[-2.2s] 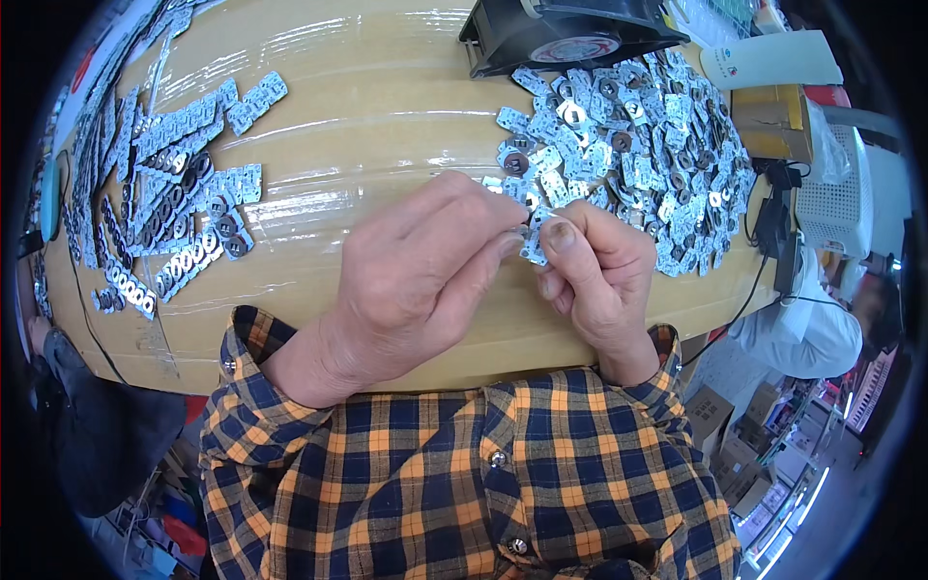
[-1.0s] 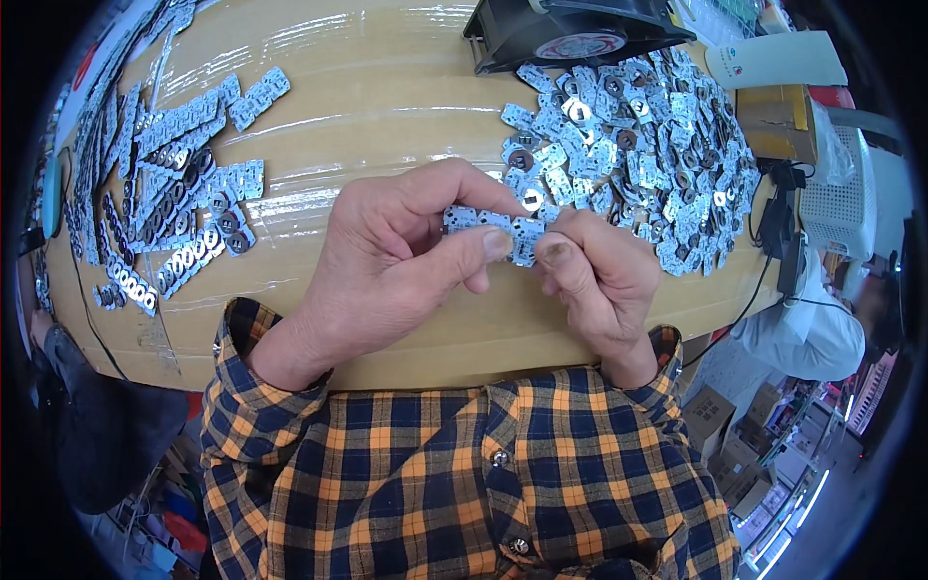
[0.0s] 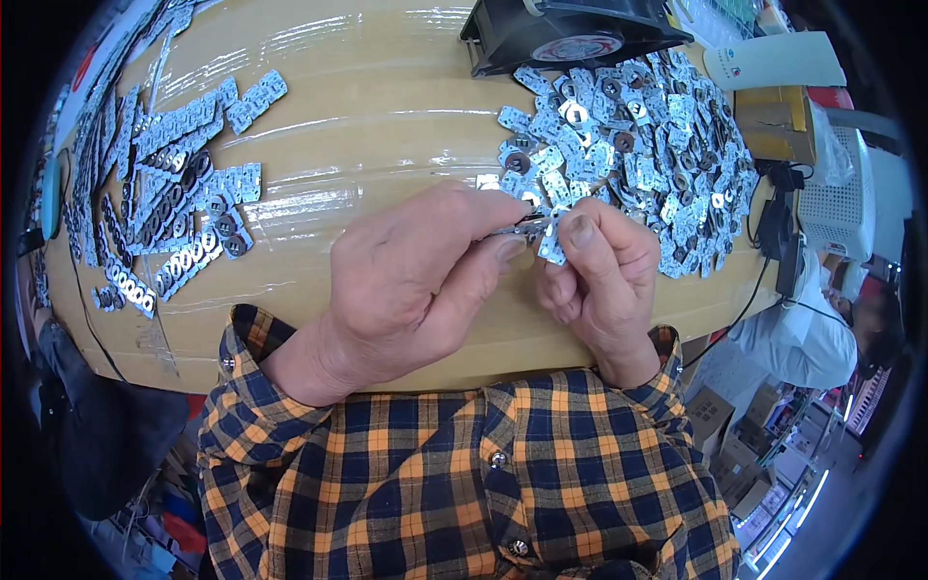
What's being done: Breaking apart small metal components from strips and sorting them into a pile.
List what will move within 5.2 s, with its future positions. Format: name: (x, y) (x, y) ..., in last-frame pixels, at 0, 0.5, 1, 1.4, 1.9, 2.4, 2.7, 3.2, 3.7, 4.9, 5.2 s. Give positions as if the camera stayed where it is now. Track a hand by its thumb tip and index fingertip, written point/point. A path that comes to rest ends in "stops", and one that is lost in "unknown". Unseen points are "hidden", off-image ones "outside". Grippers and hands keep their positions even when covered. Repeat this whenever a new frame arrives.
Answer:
strip of small metal components: (518, 228) (520, 228) (522, 223) (510, 223) (522, 234) (511, 233) (510, 248) (512, 249) (524, 245) (494, 188) (508, 179)
round silver metal disc: hidden hidden hidden hidden hidden (553, 240) (551, 243) (553, 233) (556, 224) (555, 164) hidden
small metal component: hidden hidden hidden hidden hidden hidden hidden (552, 243) (540, 240) (542, 176) (548, 161)
left hand: (495, 239)/(518, 207) (499, 239)/(517, 209) (496, 231)/(512, 198) (495, 233)/(511, 205) (494, 240)/(523, 222) (509, 247)/(510, 227) (511, 264)/(513, 244) (518, 265)/(525, 245) (505, 246)/(527, 226) (487, 205)/(492, 174) (489, 190)/(503, 164)
right hand: (569, 221)/(546, 258) (580, 220)/(555, 252) (575, 220)/(568, 267) (567, 227)/(566, 263) (568, 203)/(558, 248) (561, 241)/(543, 260) (557, 247)/(543, 267) (565, 226)/(560, 276) (559, 224)/(545, 267) (553, 161)/(554, 205) (559, 141)/(560, 191)

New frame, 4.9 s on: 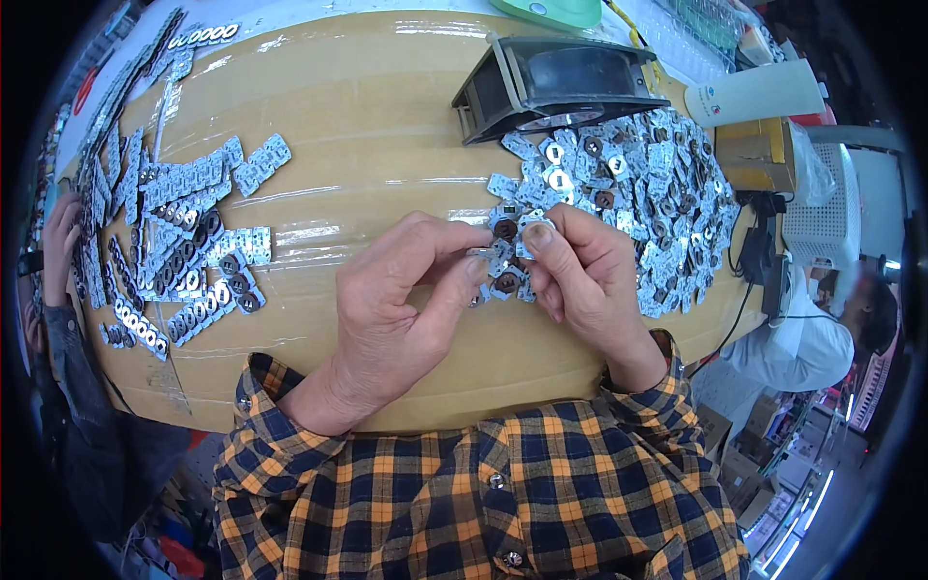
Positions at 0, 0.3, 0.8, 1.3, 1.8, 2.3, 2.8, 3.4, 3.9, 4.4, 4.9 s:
strip of small metal components: (483, 255) (496, 244) (513, 217) (511, 223) (511, 220) (535, 252) (530, 250) (542, 247) hidden hidden hidden
small metal component: (526, 239) (531, 224) (539, 222) (536, 226) (537, 222) (544, 228) hidden hidden hidden hidden hidden
left hand: (477, 269)/(480, 243) (478, 255)/(491, 230) (499, 231)/(508, 200) (497, 236)/(503, 208) (497, 231)/(504, 207) (520, 258)/(534, 237) (519, 253)/(526, 238) (527, 267)/(517, 234) (532, 272)/(520, 250) (243, 256)/(244, 229) (353, 227)/(332, 210)
right hand: (536, 226)/(538, 264) (542, 206)/(543, 251) (554, 208)/(550, 251) (550, 214)/(551, 257) (551, 211)/(552, 255) (569, 203)/(563, 242) (549, 244)/(548, 271) (565, 227)/(548, 274) (630, 205)/(607, 237) (511, 259)/(491, 276) (547, 238)/(531, 275)

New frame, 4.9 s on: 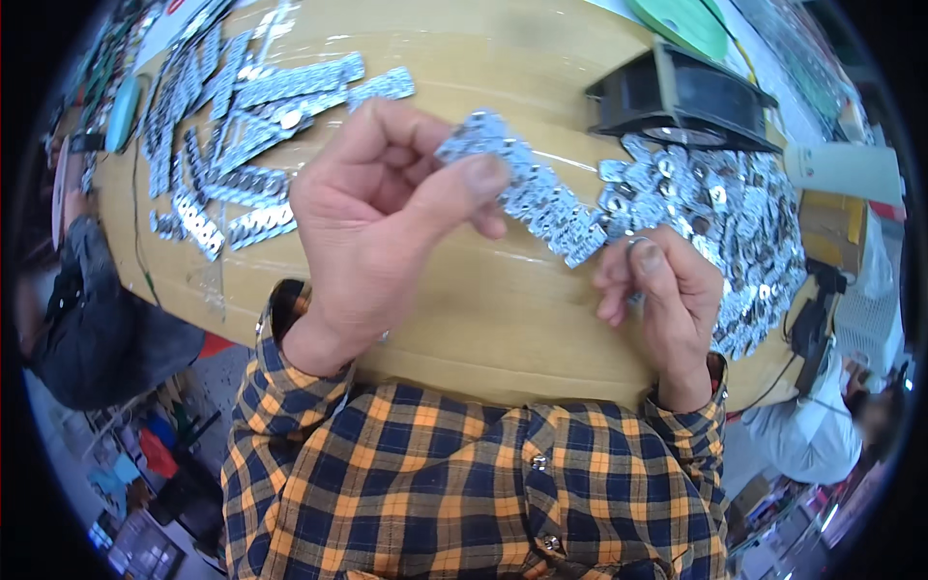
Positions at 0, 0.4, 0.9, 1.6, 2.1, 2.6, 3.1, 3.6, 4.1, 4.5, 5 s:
strip of small metal components: (522, 186) (545, 191) (562, 193) (581, 252) (585, 235) (606, 231) (612, 250) (572, 251) (572, 258) (592, 242) (587, 234)
small metal component: hidden hidden hidden hidden hidden hidden hidden hidden (635, 275) (634, 250) (632, 250)
left hand: (483, 169)/(465, 147) (475, 168)/(474, 166) (509, 157)/(511, 154) (599, 271)/(594, 260) (586, 252)/(599, 228) (573, 234)/(603, 209) (573, 245)/(609, 228) (586, 261)/(595, 245) (612, 274)/(607, 246) (590, 250)/(615, 225) (583, 243)/(606, 212)
right hand: (646, 243)/(620, 275) (641, 247)/(611, 278) (641, 234)/(612, 265) (631, 249)/(626, 271) (656, 221)/(633, 259) (644, 225)/(624, 261) (651, 228)/(632, 260) (644, 259)/(636, 277) (648, 246)/(634, 297) (655, 229)/(636, 273) (649, 228)/(632, 274)

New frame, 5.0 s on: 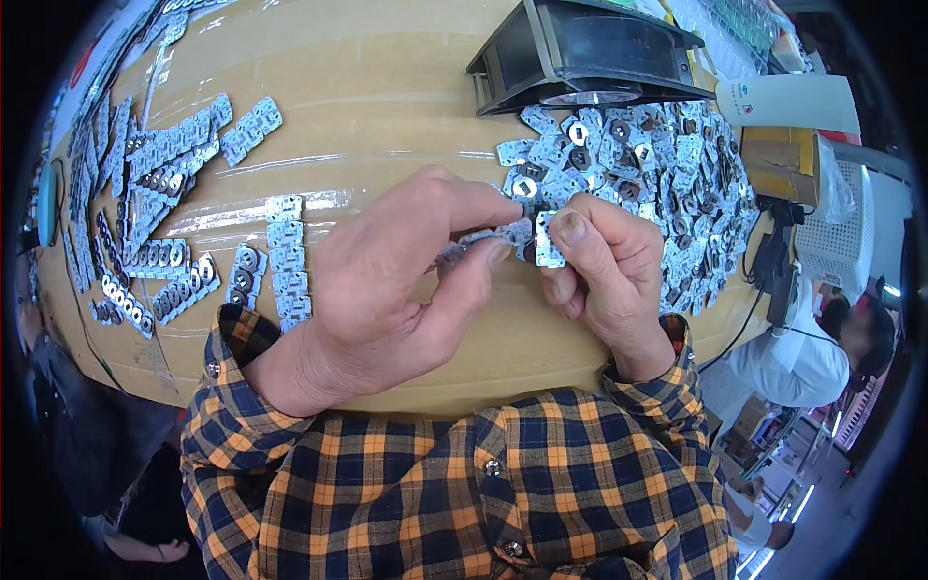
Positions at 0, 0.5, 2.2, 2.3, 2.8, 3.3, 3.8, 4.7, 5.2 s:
strip of small metal components: (487, 239) (465, 229) (527, 249) (529, 250) (535, 253) (532, 255) (502, 244) (497, 281) (525, 254)
small metal component: hidden hidden hidden hidden hidden hidden hidden (556, 285) (554, 243)
left hand: (487, 248)/(503, 211) (479, 236)/(504, 208) (496, 258)/(516, 230) (497, 258)/(516, 234) (489, 258)/(513, 231) (491, 269)/(522, 244) (505, 253)/(528, 226) (508, 269)/(518, 257) (494, 266)/(525, 227)
right hand: (565, 211)/(556, 264) (559, 222)/(581, 250) (576, 215)/(564, 271) (577, 222)/(555, 275) (568, 238)/(565, 283) (574, 218)/(561, 269) (576, 236)/(565, 266) (567, 259)/(556, 299) (571, 225)/(560, 267)

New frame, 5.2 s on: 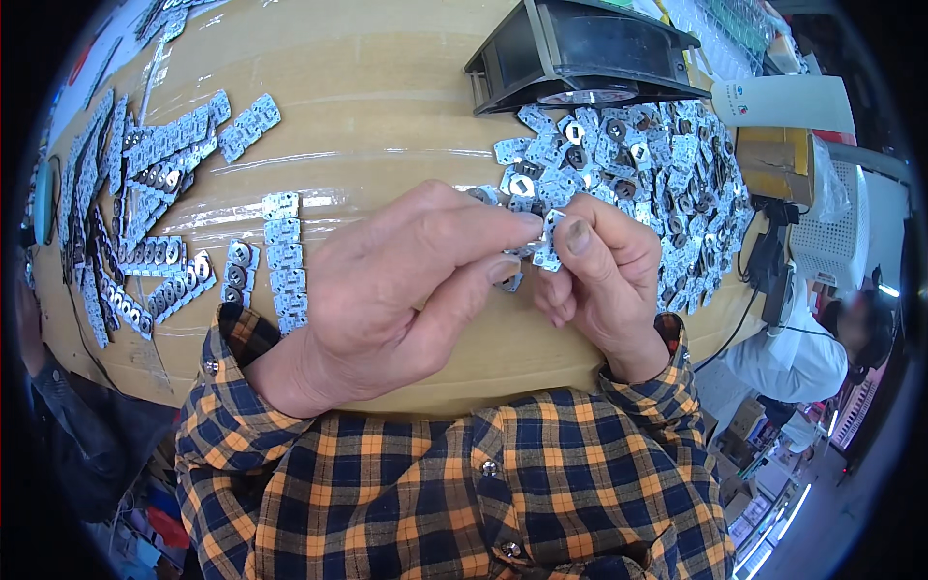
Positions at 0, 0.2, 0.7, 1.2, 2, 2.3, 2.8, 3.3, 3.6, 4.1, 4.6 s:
strip of small metal components: (522, 251) (522, 254) (516, 243) (528, 266) (505, 216) (508, 239) (508, 255) (509, 262) (495, 247) (504, 254) (507, 252)
round silver metal disc: hidden hidden hidden hidden (547, 227) (560, 239) (550, 247) (549, 260) (552, 230) (543, 240) (551, 234)
small metal component: (550, 241) (544, 254) (538, 244) (567, 232) hidden hidden hidden hidden hidden hidden hidden
left hand: (491, 263)/(522, 224) (490, 264)/(522, 225) (480, 248)/(513, 215) (497, 274)/(529, 250) (502, 234)/(515, 193) (496, 251)/(504, 213) (494, 262)/(499, 224) (495, 265)/(499, 235) (490, 260)/(500, 233) stops
right hand: (567, 222)/(555, 264) (563, 236)/(546, 272) (550, 233)/(557, 274) (585, 206)/(570, 258) (563, 234)/(545, 255) (573, 246)/(546, 273) (560, 252)/(543, 273) (541, 279)/(545, 263) (563, 227)/(545, 283) (543, 242)/(540, 286) (552, 235)/(545, 284)

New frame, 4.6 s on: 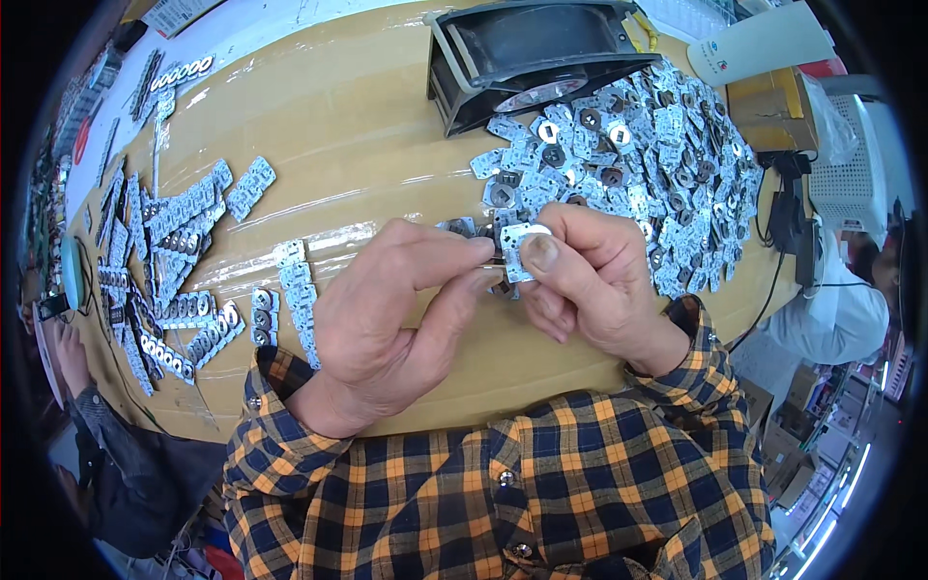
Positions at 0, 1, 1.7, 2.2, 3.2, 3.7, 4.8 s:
strip of small metal components: (493, 262) (507, 276) (497, 256) (500, 259) (519, 280) (534, 264) hidden
strip of small metal components: (299, 300) (299, 300) (299, 300) (299, 300) (299, 300) (299, 300) (442, 315)
round silver metal disc: (535, 238) (547, 231) hidden hidden hidden hidden (523, 274)
left hand: (479, 274)/(476, 249) (491, 288)/(496, 261) (481, 257)/(487, 234) (485, 261)/(492, 236) (495, 283)/(497, 265) (508, 298)/(496, 281) (437, 309)/(435, 293)
right hand: (534, 238)/(539, 287) (545, 231)/(551, 273) (560, 203)/(590, 231) (543, 233)/(562, 250) (537, 246)/(536, 303) (552, 233)/(547, 276) (529, 271)/(530, 299)

